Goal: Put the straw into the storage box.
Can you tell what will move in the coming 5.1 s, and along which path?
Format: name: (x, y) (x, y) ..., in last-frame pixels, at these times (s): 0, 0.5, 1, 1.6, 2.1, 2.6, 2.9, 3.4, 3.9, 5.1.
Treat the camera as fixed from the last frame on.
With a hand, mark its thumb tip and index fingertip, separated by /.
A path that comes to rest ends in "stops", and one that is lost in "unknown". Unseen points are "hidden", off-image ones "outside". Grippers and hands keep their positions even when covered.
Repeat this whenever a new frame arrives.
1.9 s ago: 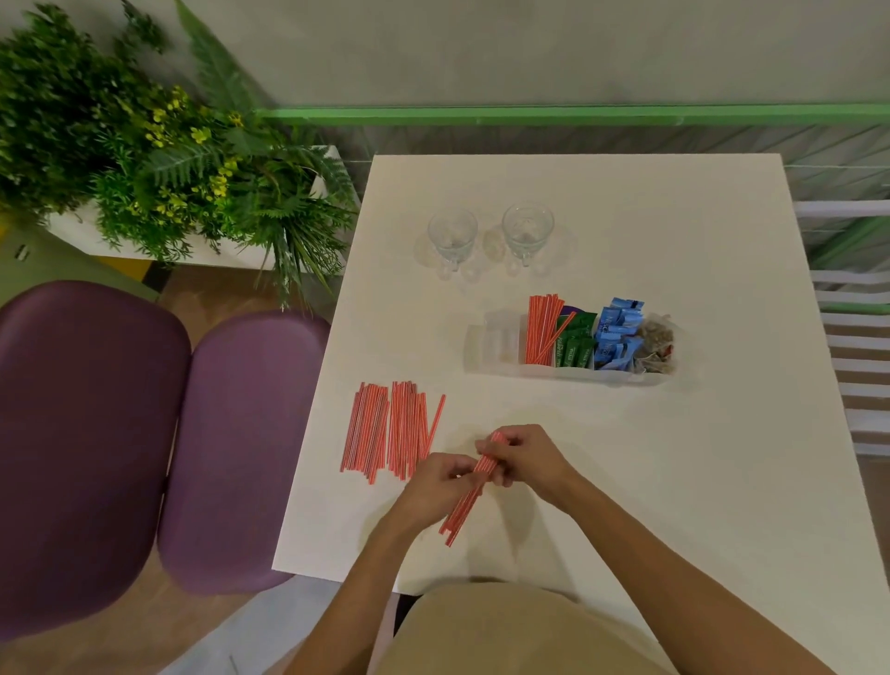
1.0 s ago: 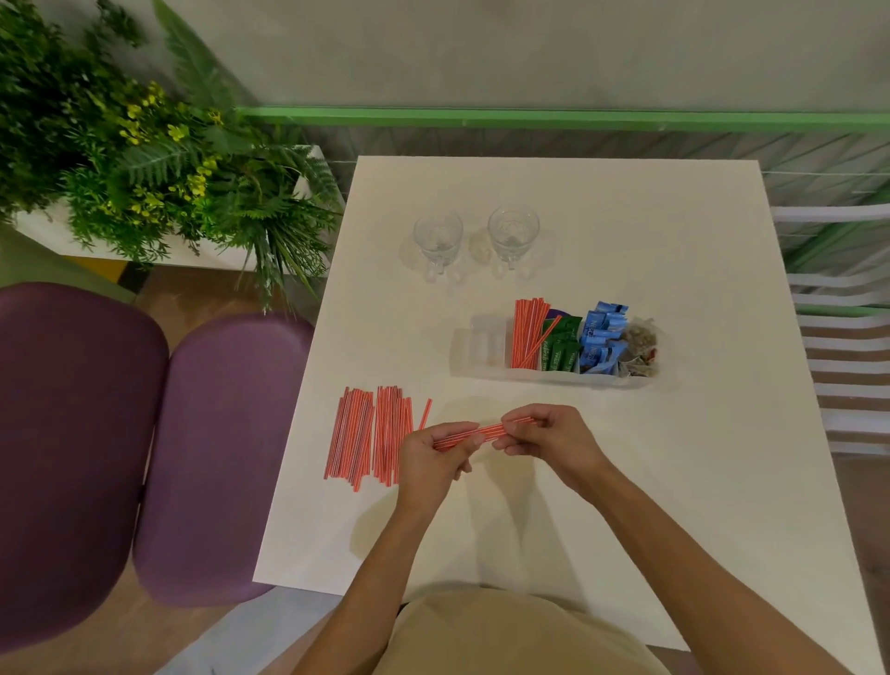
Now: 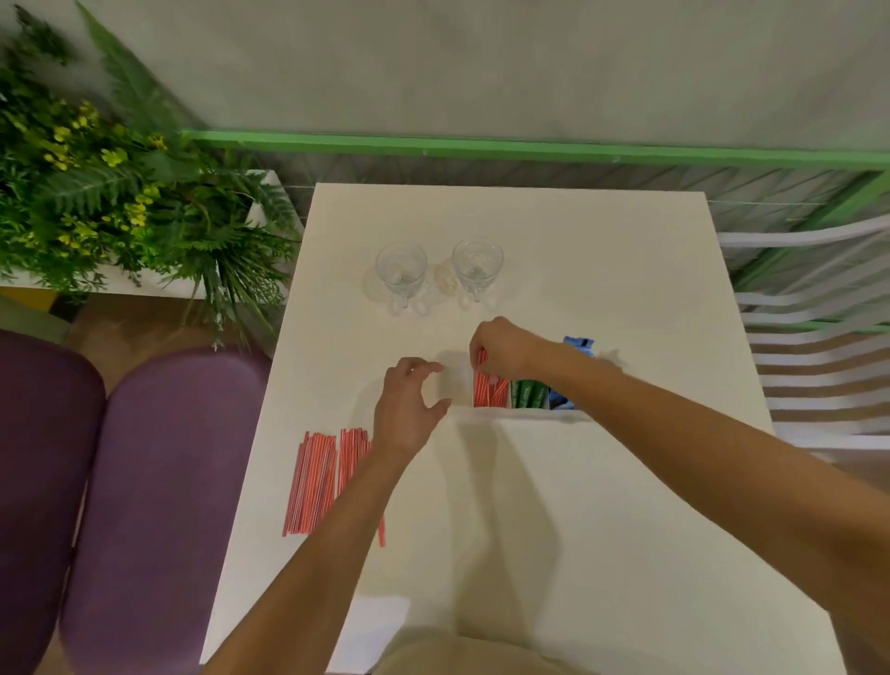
bunch of red straws: (348, 457) (348, 457) (348, 457) (348, 457) (348, 457) (351, 484) (353, 483) (399, 528) (464, 544) (466, 571)
left hand: (448, 400)/(442, 367) (494, 396)/(468, 329) (470, 384)/(452, 334) (419, 502)/(423, 524) (369, 479)/(340, 458) (344, 476)/(345, 487) (353, 488)/(351, 493) (396, 518)/(399, 517) (462, 537)/(455, 536) (474, 570)/(475, 517)
right hand: (489, 363)/(481, 369) (534, 334)/(538, 337) (501, 339)/(499, 337) (482, 471)/(487, 486) (483, 519)/(488, 523) (486, 517)/(490, 523) (487, 518)/(490, 524) (438, 510)/(438, 523) (458, 528)/(457, 540) (471, 552)/(469, 567)

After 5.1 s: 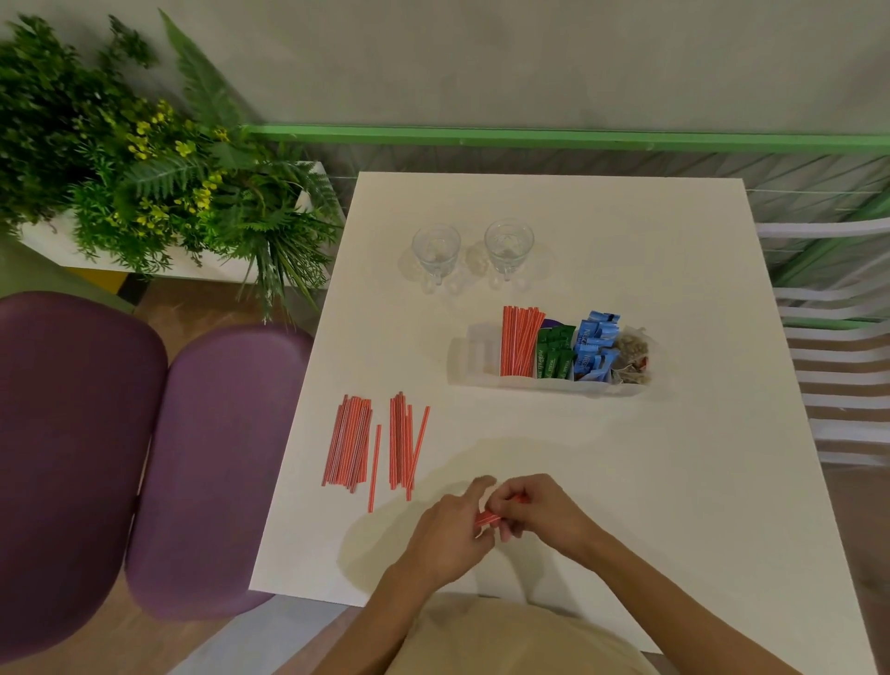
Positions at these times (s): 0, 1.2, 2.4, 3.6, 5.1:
bunch of red straws: (488, 519) (522, 366) hidden hidden hidden
bunch of red straws: (396, 440) (396, 440) (396, 440) (389, 443) (467, 467)
left hand: (496, 523)/(498, 476) (455, 439)/(455, 429) (398, 447)/(391, 438) (391, 445)/(388, 445) (452, 474)/(460, 467)
right hand: (493, 505)/(491, 518) (544, 349)/(541, 347) (508, 383)/(506, 391) (501, 476)/(499, 480) (491, 457)/(487, 456)

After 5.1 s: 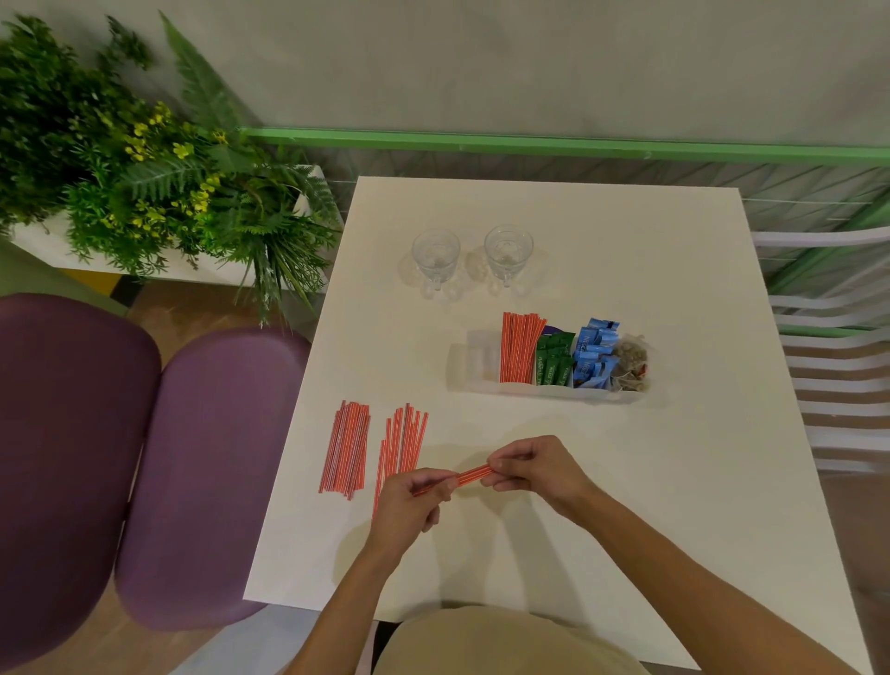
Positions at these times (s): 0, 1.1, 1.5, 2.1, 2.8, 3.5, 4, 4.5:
bunch of red straws: (470, 476) (525, 347) hidden hidden hidden hidden hidden hidden
bunch of red straws: (403, 445) (403, 445) (403, 446) (407, 442) (464, 487) (473, 498) (478, 505) (472, 492)
left hand: (451, 481)/(460, 474) (402, 465)/(395, 448) (416, 460)/(379, 434) (403, 460)/(400, 451) (460, 495)/(468, 500) (457, 496)/(466, 495) (466, 508)/(474, 513) (444, 481)/(449, 480)
right hand: (491, 464)/(486, 463) (539, 338)/(537, 343) (537, 317)/(533, 319) (527, 456)/(520, 465) (472, 448)/(476, 452) (491, 492)/(487, 493) (476, 510)/(474, 511) (496, 496)/(484, 495)

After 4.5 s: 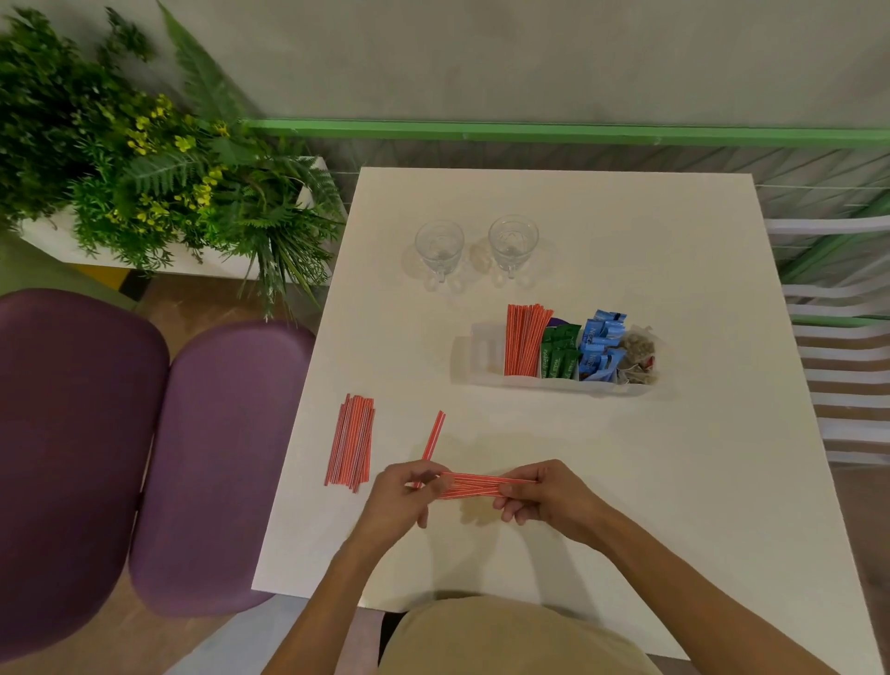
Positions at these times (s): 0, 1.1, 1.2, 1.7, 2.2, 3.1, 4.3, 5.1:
bunch of red straws: (476, 486) (495, 340) (491, 349) (493, 354) hidden hidden hidden hidden
pair of red straws: (432, 440) (427, 441) (425, 440) (426, 443) (450, 449) (499, 328) hidden hidden
bunch of red straws: (339, 440) (339, 440) (339, 440) (339, 440) (339, 440) (339, 440) (362, 431) (475, 494)
left hand: (448, 475)/(453, 474) (412, 456)/(417, 453) (411, 455)/(417, 449) (418, 465)/(422, 458) (446, 469)/(449, 458) (367, 439)/(365, 427) (365, 438)/(374, 441) (487, 507)/(485, 504)
right hand: (500, 490)/(488, 489) (511, 320)/(511, 329) (505, 329)/(504, 338) (500, 329)/(504, 329) (473, 360)/(483, 365) (499, 306)/(504, 319) (510, 447)/(501, 459) (472, 478)/(472, 486)

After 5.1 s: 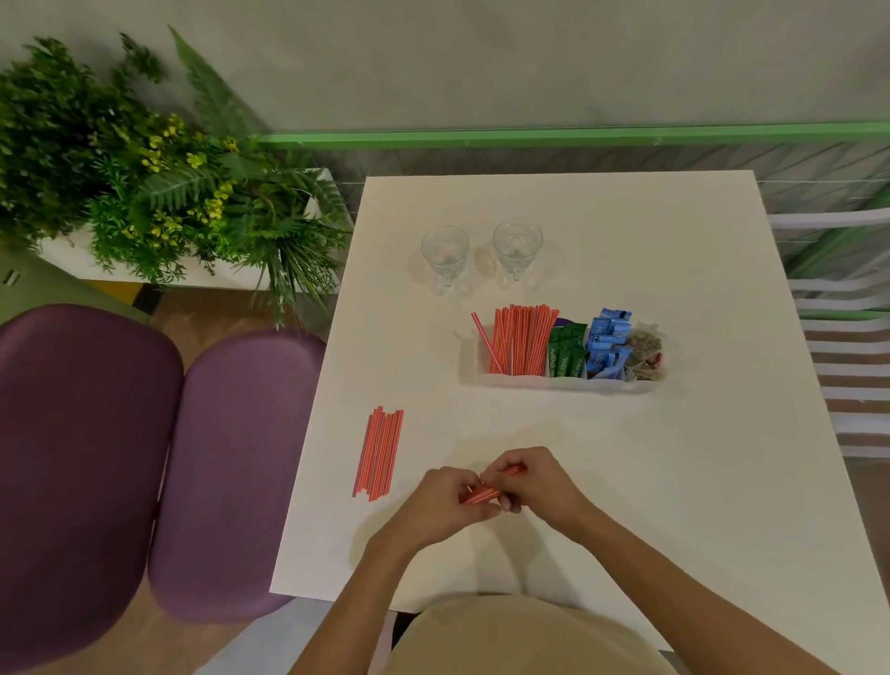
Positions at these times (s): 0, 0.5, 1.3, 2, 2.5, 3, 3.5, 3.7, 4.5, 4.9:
bunch of red straws: (488, 490) (483, 457) (495, 318) (477, 325) hidden hidden hidden hidden hidden hidden
bunch of red straws: (378, 452) (378, 452) (378, 452) (378, 452) (378, 418) (391, 429) (431, 453) (441, 458) (493, 514) (510, 526)
left hand: (500, 505)/(497, 502) (494, 466)/(493, 453) (463, 332)/(465, 311) (454, 385)/(462, 375) (384, 443)/(381, 432) (401, 459)/(385, 441) (413, 467)/(421, 444) (423, 475)/(428, 463) (444, 485)/(445, 472) (446, 477)/(453, 468)
right hand: (484, 477)/(484, 485) (498, 452)/(493, 456) (505, 314)/(504, 313) (488, 330)/(485, 328) (504, 328)/(503, 337) (519, 475)/(520, 483) (508, 483)/(511, 493) (498, 477)/(498, 485) (512, 495)/(511, 504) (533, 508)/(529, 515)

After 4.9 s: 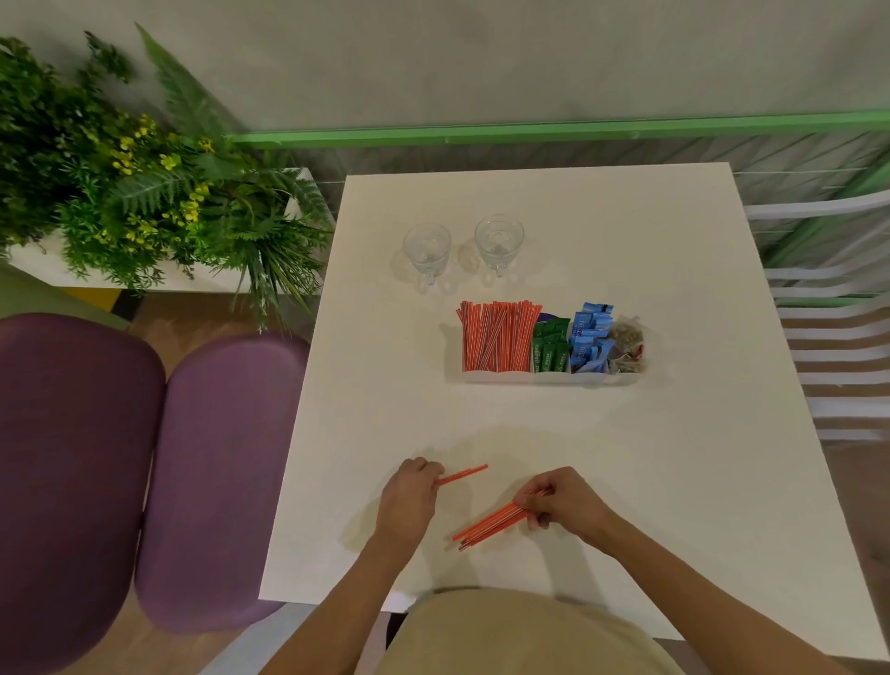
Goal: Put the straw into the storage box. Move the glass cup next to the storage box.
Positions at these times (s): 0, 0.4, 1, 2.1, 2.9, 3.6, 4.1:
bunch of red straws: (494, 523) (496, 514) (502, 496) (488, 462) (516, 406) (473, 321) hidden
left hand: (434, 475)/(441, 467) (440, 483)/(447, 480) (472, 501)/(491, 489) (448, 413)/(470, 445) (501, 414)/(477, 434) (474, 372)/(472, 366) (475, 372)/(474, 367)
right hand: (521, 503)/(517, 510) (519, 498)/(515, 506) (509, 488)/(498, 497) (493, 435)/(485, 442) (504, 402)/(501, 401) (492, 334)/(492, 336) (486, 305)/(489, 281)

